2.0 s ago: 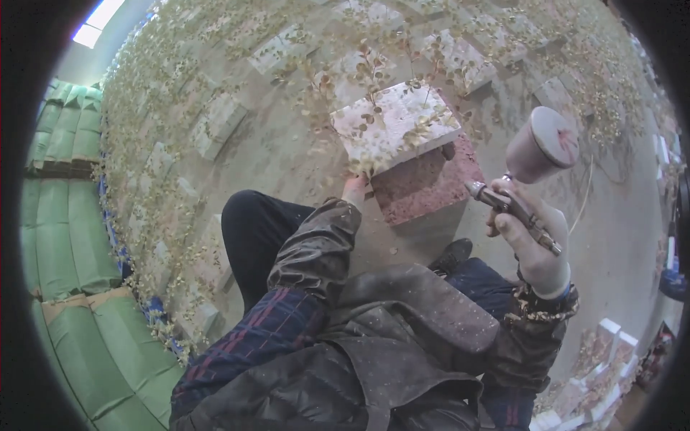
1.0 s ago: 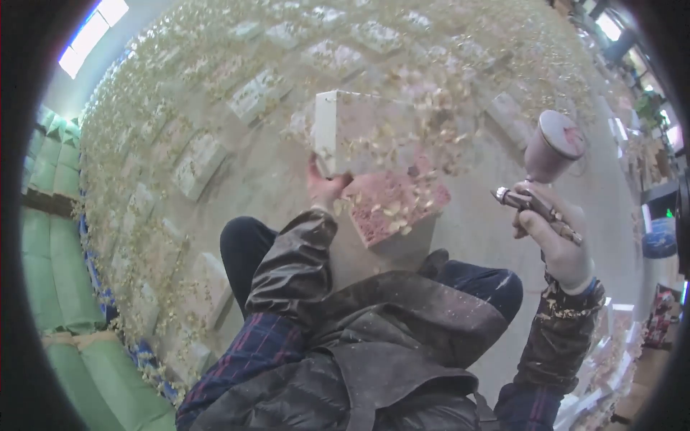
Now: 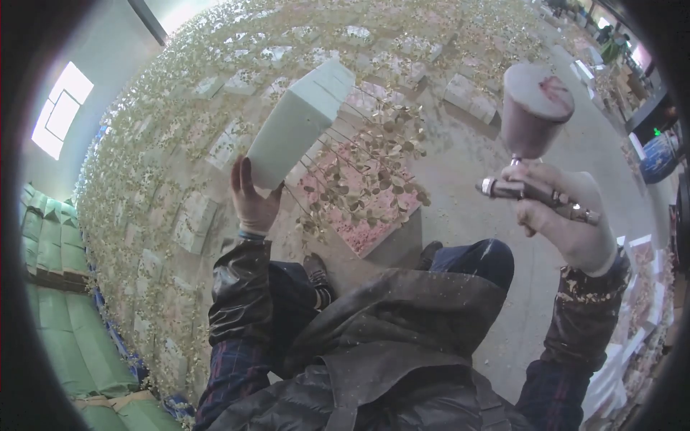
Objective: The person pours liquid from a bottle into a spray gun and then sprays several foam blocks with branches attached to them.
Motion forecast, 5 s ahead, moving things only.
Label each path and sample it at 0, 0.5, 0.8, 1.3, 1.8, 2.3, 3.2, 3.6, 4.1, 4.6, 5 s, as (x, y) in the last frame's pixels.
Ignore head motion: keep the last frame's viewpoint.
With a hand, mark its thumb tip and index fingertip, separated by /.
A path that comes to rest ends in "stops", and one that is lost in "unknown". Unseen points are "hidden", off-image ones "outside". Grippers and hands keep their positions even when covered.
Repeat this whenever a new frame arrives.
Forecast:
spray gun with paint cup: (526, 164) (538, 111) (531, 110) (469, 186) (489, 188) (454, 208) (583, 193) (567, 295) (547, 211) (382, 150) (386, 141)
white foam block with leafy branches: (301, 123) (305, 120) (301, 121) (284, 111) (293, 154) (349, 163) (383, 146) hidden hidden hidden hidden
left hand: (281, 180)/(244, 158) (269, 181)/(235, 164) (273, 179)/(243, 156) (273, 161)/(264, 129) (258, 156)/(251, 160) (298, 190)/(305, 196) (319, 187)/(324, 187) (589, 217)/(580, 159) (232, 214)/(232, 213) (256, 284)/(256, 288) (256, 197)/(250, 196)
right hand: (520, 204)/(511, 168) (522, 131)/(509, 121) (519, 125)/(508, 117) (450, 243)/(434, 206) (467, 243)/(462, 191) (426, 264)/(424, 210) (560, 201)/(565, 190) (547, 291)/(556, 278) (531, 228)/(536, 204) (370, 166)/(375, 146) (378, 154)/(384, 142)

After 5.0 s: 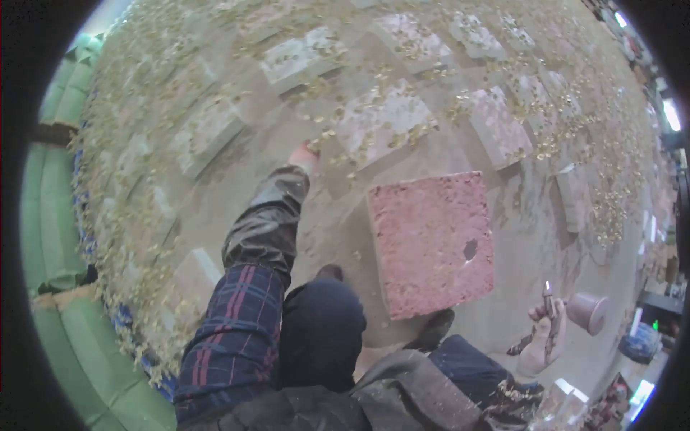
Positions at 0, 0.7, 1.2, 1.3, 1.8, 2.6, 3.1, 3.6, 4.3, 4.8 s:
spray gun with paint cup: (563, 312) (562, 291) (573, 341) (576, 351) (591, 382) outside outside (583, 420) outside outside
white foam block with leafy branches: (385, 121) (367, 127) (390, 139) (424, 171) (430, 246) (434, 255) (437, 233) (447, 233) (442, 217) (442, 217)
left hand: (317, 150)/(309, 141) (321, 128)/(316, 120) (320, 130)/(322, 135) (361, 165)/(355, 163) (398, 285)/(378, 282) (398, 305)/(384, 291) (388, 283)/(391, 266) (417, 237)/(405, 224) (352, 277)/(360, 268) (357, 290)/(355, 280)
right hand: (547, 320)/(558, 301) (539, 301)/(553, 282) (553, 347)/(567, 328) (559, 360)/(571, 337) (578, 384)/(583, 369) outside outside/(570, 423) (569, 424)/(577, 406) outside outside

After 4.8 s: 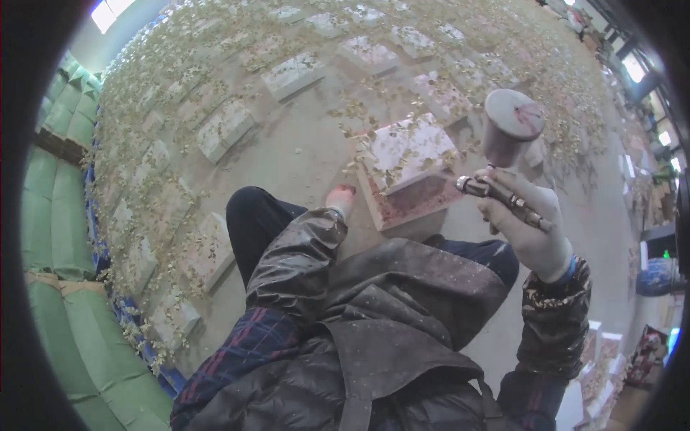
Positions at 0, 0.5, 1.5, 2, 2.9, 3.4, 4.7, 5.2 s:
spray gun with paint cup: (502, 170) (596, 191) (583, 168) (573, 193) (560, 181) (558, 161) (486, 78) (437, 54)
left hand: (351, 186)/(349, 188) (349, 203)/(352, 200) (357, 211)/(358, 208) (406, 220)/(391, 223) (471, 144)/(466, 146) (462, 151)/(465, 150) (418, 141)/(404, 135) (413, 147)/(404, 144)
right hand: (487, 200)/(485, 167) (577, 190)/(573, 184) (561, 178)/(560, 154) (561, 197)/(559, 186) (552, 186)/(547, 180) (548, 164)/(542, 157) (473, 84)/(468, 84) (424, 65)/(422, 62)

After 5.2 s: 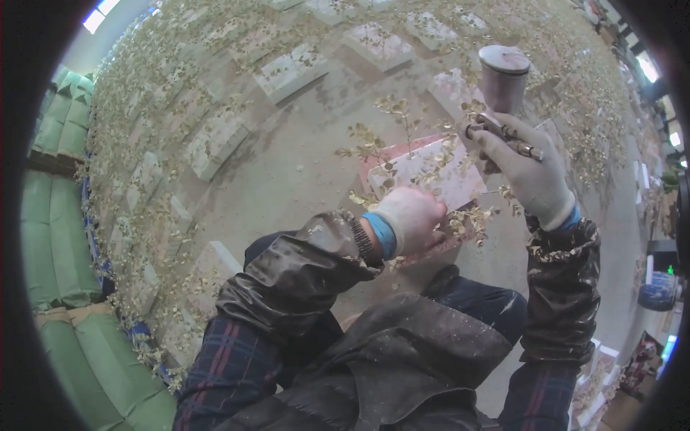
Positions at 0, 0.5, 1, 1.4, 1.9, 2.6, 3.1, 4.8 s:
spray gun with paint cup: (501, 116) (475, 156) (561, 204) (557, 226) (572, 292) (517, 334) (530, 310) (581, 220)
left hand: (442, 233)/(429, 219) (430, 258)/(421, 242) (429, 256)/(420, 237) (431, 245)/(420, 225) (422, 264)/(414, 221) (402, 255)/(394, 240) (397, 237)/(364, 215) (374, 186)/(362, 160)
right hand: (481, 135)/(476, 123) (457, 187)/(452, 158) (543, 221)/(536, 196) (537, 245)/(536, 222) (549, 311)/(551, 287) (493, 354)/(502, 336) (496, 339)/(504, 306) (567, 221)/(572, 206)

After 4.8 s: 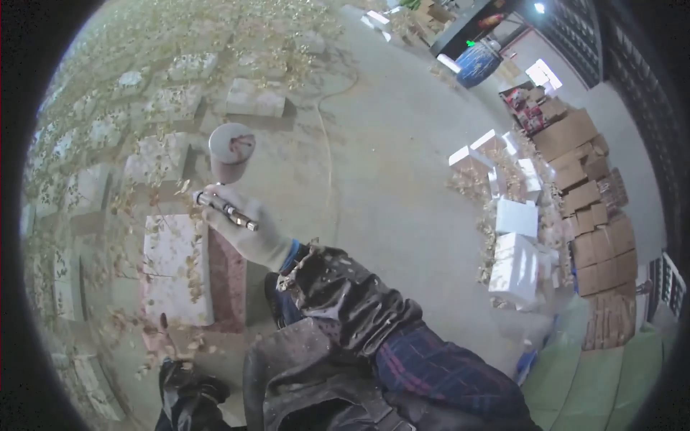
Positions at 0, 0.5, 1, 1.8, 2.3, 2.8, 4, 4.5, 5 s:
spray gun with paint cup: (226, 189) (231, 201) (215, 208) (186, 286) (166, 353) (184, 426) (203, 430) (173, 408) (177, 427)
white foam block with leafy branches: (178, 269) (179, 269) (174, 284) (69, 302) (67, 297) (63, 305) (105, 322) (99, 327) (86, 317)
left hand: (161, 315)/(138, 311) (147, 319)/(150, 309) (168, 343)/(166, 345) unknown
right hand: (207, 220)/(204, 195) (212, 233)/(208, 205) (204, 227)/(198, 211) (202, 318)/(162, 297) (193, 378)/(158, 352) outside outside (205, 430)/(179, 410) outside

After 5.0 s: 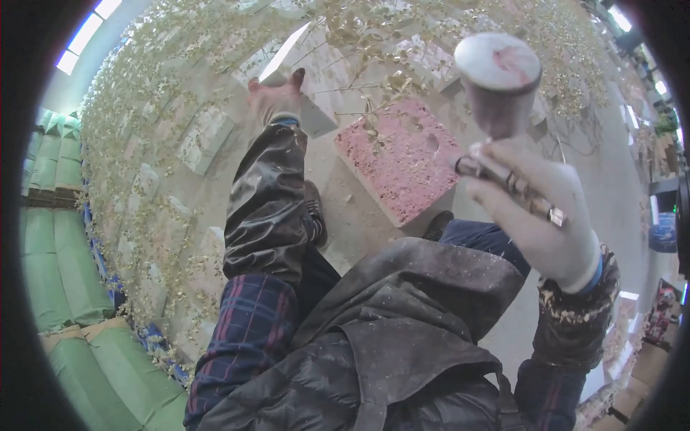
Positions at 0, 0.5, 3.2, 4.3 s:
spray gun with paint cup: (501, 145) (558, 178) (603, 210) (349, 65)
white foam block with leafy branches: (307, 75) (348, 96) hidden hidden
left hand: (305, 67)/(258, 86) (300, 84)/(288, 110) (233, 168)/(239, 171) (209, 283)/(211, 291)
right hand: (472, 183)/(461, 155) (527, 214)/(534, 170) (575, 210)/(574, 190) (346, 84)/(347, 71)

